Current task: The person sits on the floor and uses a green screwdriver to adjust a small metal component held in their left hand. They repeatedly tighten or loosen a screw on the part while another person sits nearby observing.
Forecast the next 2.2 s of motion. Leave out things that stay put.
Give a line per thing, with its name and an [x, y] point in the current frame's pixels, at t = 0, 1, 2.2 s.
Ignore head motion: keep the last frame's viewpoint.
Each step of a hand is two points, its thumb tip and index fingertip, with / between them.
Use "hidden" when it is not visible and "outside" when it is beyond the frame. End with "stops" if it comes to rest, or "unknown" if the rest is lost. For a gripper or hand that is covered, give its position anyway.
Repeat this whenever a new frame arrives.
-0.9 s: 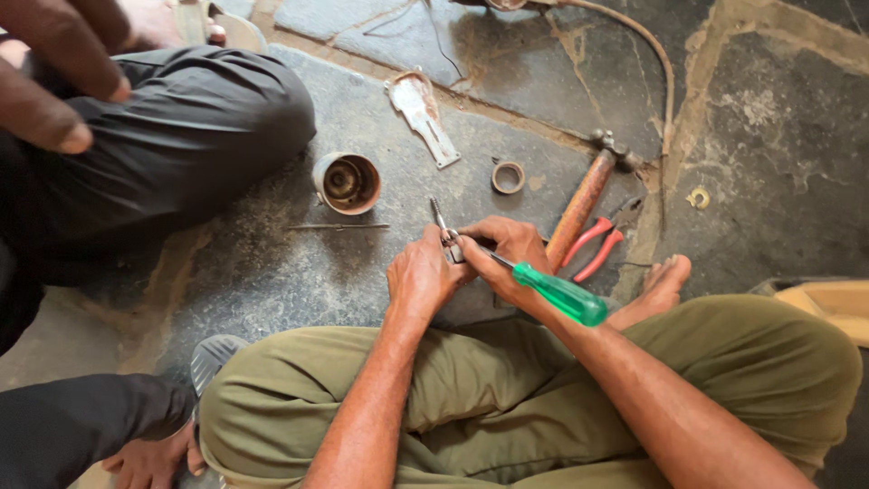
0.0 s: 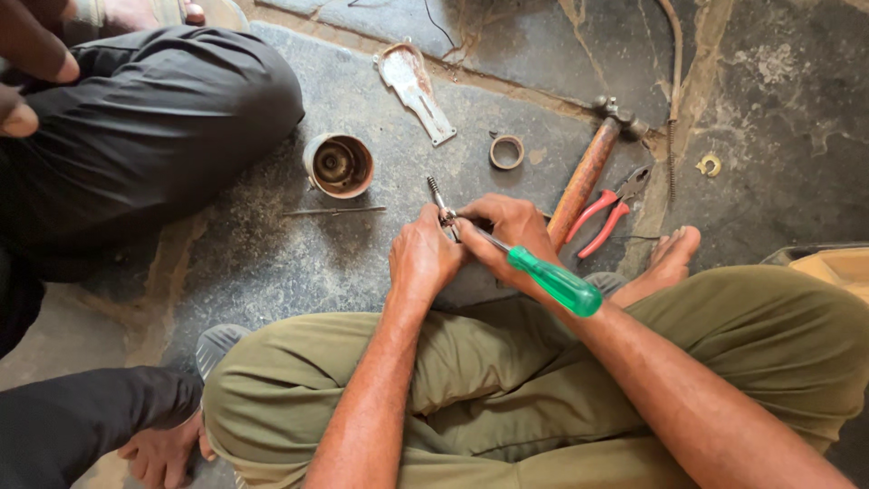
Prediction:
green-handled screwdriver: [542, 273] [572, 247] [561, 262]
left hand: [460, 226]/[439, 220] [478, 234]/[441, 223] [479, 233]/[446, 223]
right hand: [460, 228]/[461, 217] [474, 203]/[475, 200] [470, 222]/[473, 215]

